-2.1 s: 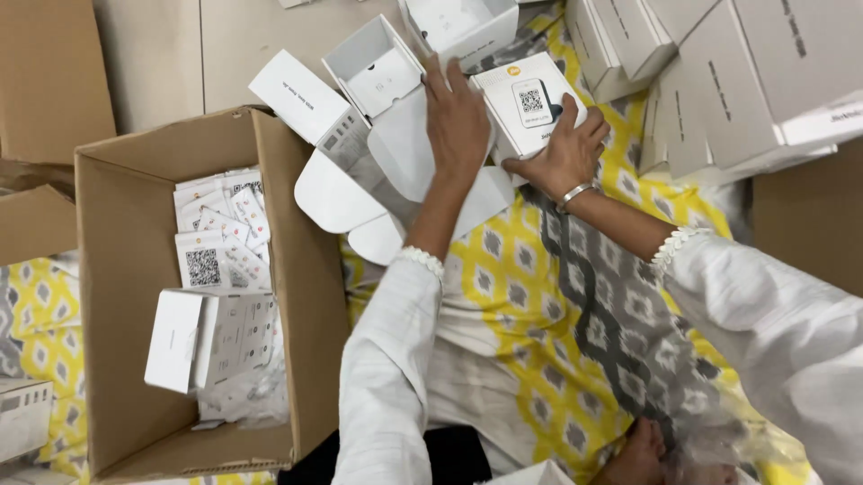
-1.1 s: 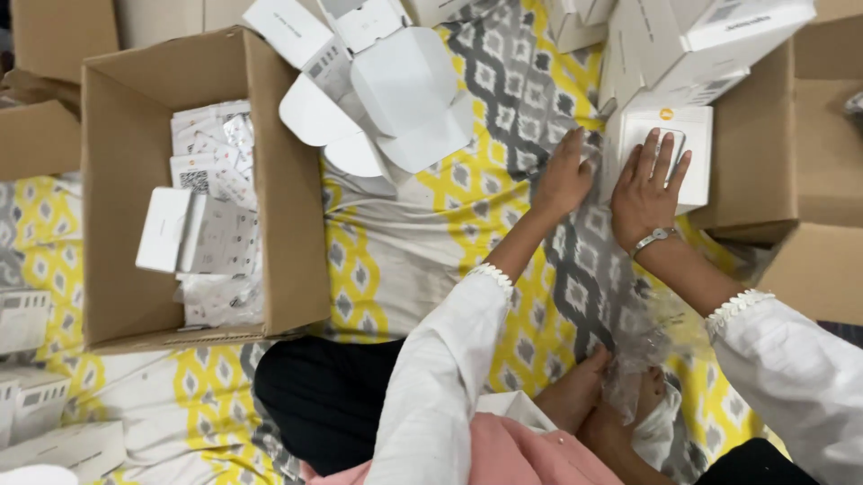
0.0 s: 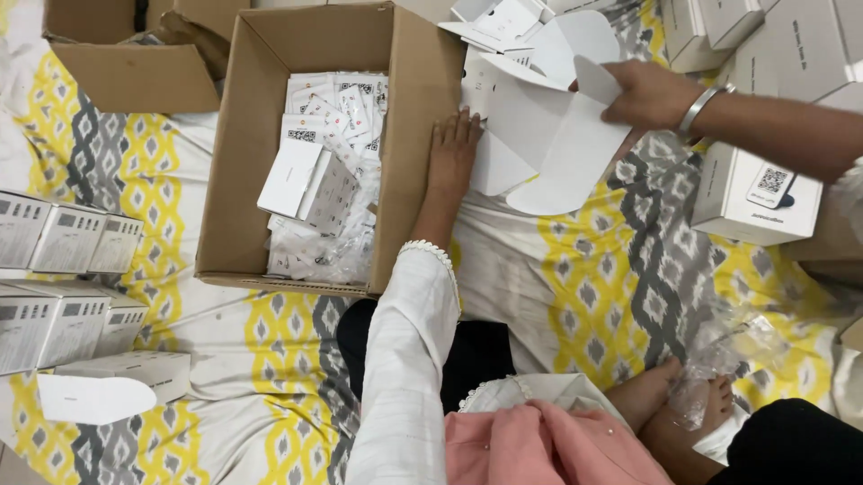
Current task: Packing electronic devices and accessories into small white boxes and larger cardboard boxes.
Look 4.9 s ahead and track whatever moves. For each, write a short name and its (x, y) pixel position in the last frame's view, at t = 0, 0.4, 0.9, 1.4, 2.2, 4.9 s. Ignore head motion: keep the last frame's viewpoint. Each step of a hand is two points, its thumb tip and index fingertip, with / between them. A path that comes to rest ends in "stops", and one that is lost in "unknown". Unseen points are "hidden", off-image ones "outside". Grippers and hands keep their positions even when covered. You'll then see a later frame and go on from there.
white flip-lid product box: (492, 108) (528, 50) (557, 114) (512, 187) (531, 148) (531, 148)
small white printed box with open flap: (307, 186) (307, 186) (307, 186) (307, 186) (314, 128) hidden
left hand: (466, 146)/(473, 111) (513, 111)/(515, 92) (591, 152)/(595, 137) (552, 167)/(537, 166) (324, 163)/(287, 108) outside
right hand: (605, 112)/(590, 82) (507, 403)/(534, 382) (513, 326)/(532, 297) (497, 14)/outside (473, 106)/(460, 73) unknown

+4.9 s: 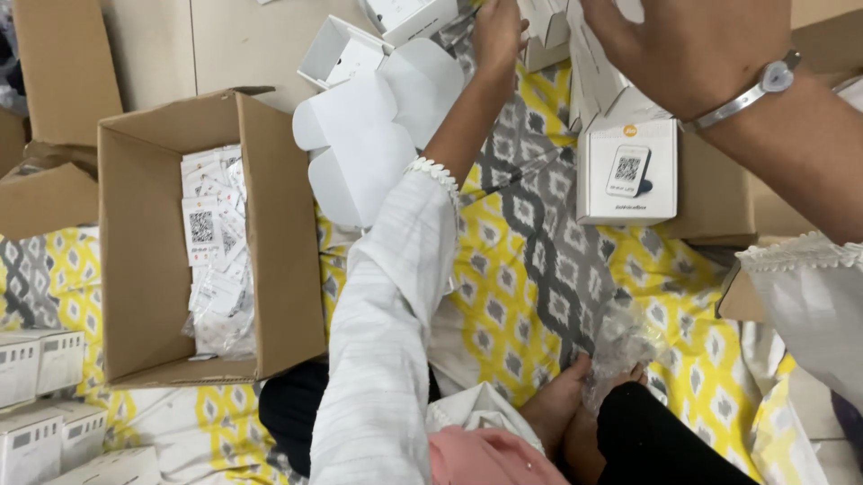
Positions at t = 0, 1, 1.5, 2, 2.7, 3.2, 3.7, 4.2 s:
plastic-wrapped QR speaker device: hidden hidden hidden (658, 196) (242, 218) (219, 230) (322, 308) (372, 299)
left hand: outside/(517, 2) (843, 139)/(822, 136) outside/(850, 205) (688, 265)/(610, 109) (219, 216)/(197, 193) (130, 273)/(197, 217) (287, 306)/(318, 277) (365, 300)/(383, 281)

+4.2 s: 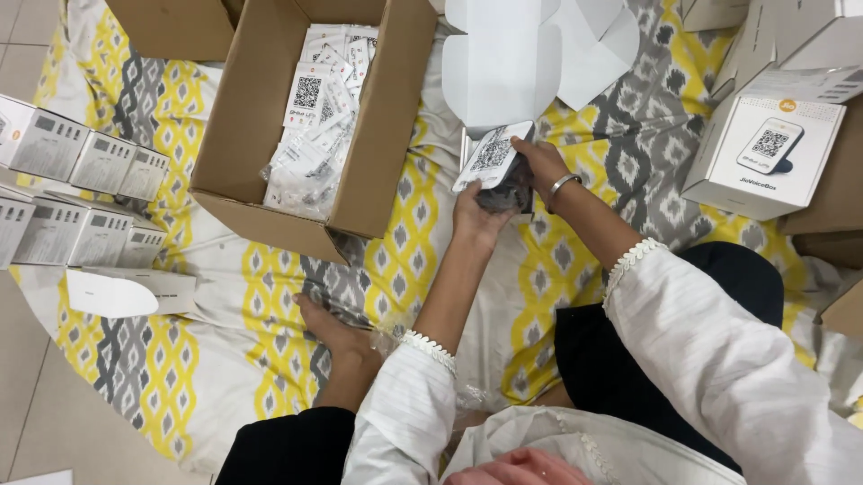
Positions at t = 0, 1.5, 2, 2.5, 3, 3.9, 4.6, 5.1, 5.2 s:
white flip-lid product box: (492, 162) (492, 162) (492, 162) (492, 162) (492, 162) (469, 122) (428, 205) stops
plastic-wrapped QR speaker device: (495, 164) (423, 207) stops
brown cardboard carton of QR cards: (317, 121) (214, 105) (175, 24) (197, 51) (251, 158) (241, 160) (260, 162) (245, 200) (245, 200)
empty clear plastic bag: (767, 257) (767, 257) (767, 257) (767, 257) (767, 257) (371, 193) (171, 130) (208, 236) (208, 236)
left hand: (471, 178)/(490, 171) (291, 197)/(278, 139) (300, 118)/(301, 117) (286, 155)/(296, 152) (283, 298)/(286, 284) (326, 172)/(331, 156) (199, 171)/(200, 173) (323, 141)/(321, 142) (323, 132)/(324, 130)
right hand: (514, 136)/(509, 144) (372, 160)/(367, 125) (404, 132)/(405, 88) (382, 144)/(384, 105) (415, 174)/(410, 145) (447, 175)/(446, 169) (351, 232)/(367, 230) (355, 100)/(349, 77) (356, 103)/(357, 82)

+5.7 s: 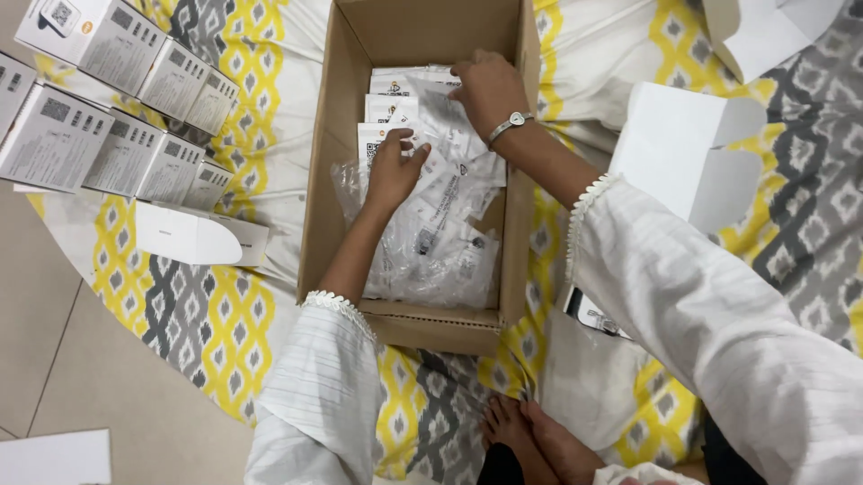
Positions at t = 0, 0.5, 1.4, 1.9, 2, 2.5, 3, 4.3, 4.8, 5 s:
white flip-lid product box: (600, 310) (600, 310) (554, 359) (591, 294) (592, 293) (590, 289) (597, 296) (589, 363) (565, 353) (591, 364)
white QR code card: (445, 105) (531, 272) (551, 350) (590, 288) (591, 287) (595, 296) (595, 296) hidden hidden hidden
left hand: (428, 149)/(411, 132) (522, 249)/(511, 226) (527, 336)/(508, 290) (572, 286)/(552, 246) (584, 290)/(542, 244) (498, 167)/(545, 175) (516, 193)/(571, 185) (560, 290)/(567, 256) (528, 329)/(523, 292) (546, 325)/(552, 301)
right hand: (451, 94)/(456, 75) (549, 303)/(555, 309) (531, 357)/(549, 323) (581, 302)/(586, 263) (589, 303)/(589, 262) (690, 195)/(646, 191) (689, 217)/(631, 210) (647, 327)/(629, 297) (605, 326)/(603, 298) (625, 339)/(603, 323)

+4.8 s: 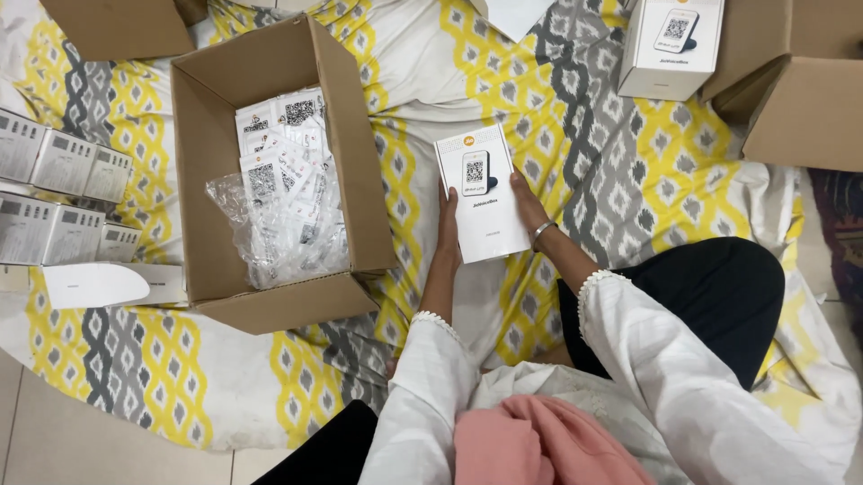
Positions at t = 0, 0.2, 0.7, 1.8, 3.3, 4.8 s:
white flip-lid product box: (483, 193) (498, 178) (497, 150) outside outside outside
white flip-lid product box: (515, 13) (515, 13) (515, 13) (515, 13) (515, 13) (474, 136)
left hand: (451, 189)/(446, 176) (460, 171)/(467, 169) (478, 140)/(462, 131) (652, 48)/outside (475, 66)/(459, 42) (480, 170)/(485, 184)
right hand: (513, 176)/(509, 165) (521, 160)/(508, 169) (517, 134)/(522, 102) (662, 43)/outside (501, 73)/(504, 39) (640, 53)/(625, 45)

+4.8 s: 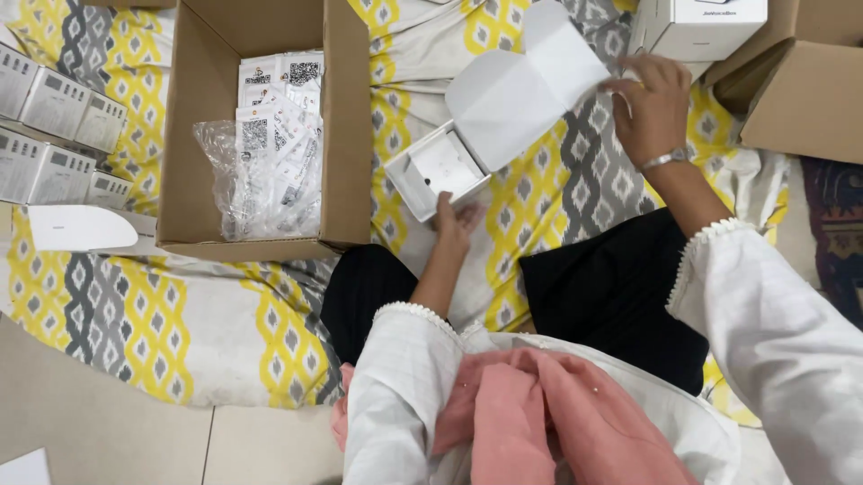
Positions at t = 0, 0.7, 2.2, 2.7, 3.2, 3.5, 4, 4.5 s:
white flip-lid product box: (438, 171) (453, 208) (442, 155) stops
plastic-wrapped QR speaker device: hidden hidden hidden hidden hidden (652, 115) (483, 196) (454, 241)
left hand: (451, 191)/(458, 200) (431, 236)/(422, 223) (664, 111)/(679, 76) outside (793, 62)/(801, 28) (578, 67)/(597, 58) (457, 158)/(472, 156) (468, 193)/(481, 193)
right hand: (616, 103)/(600, 95) (466, 235)/(458, 234) (725, 60)/(751, 39) unknown

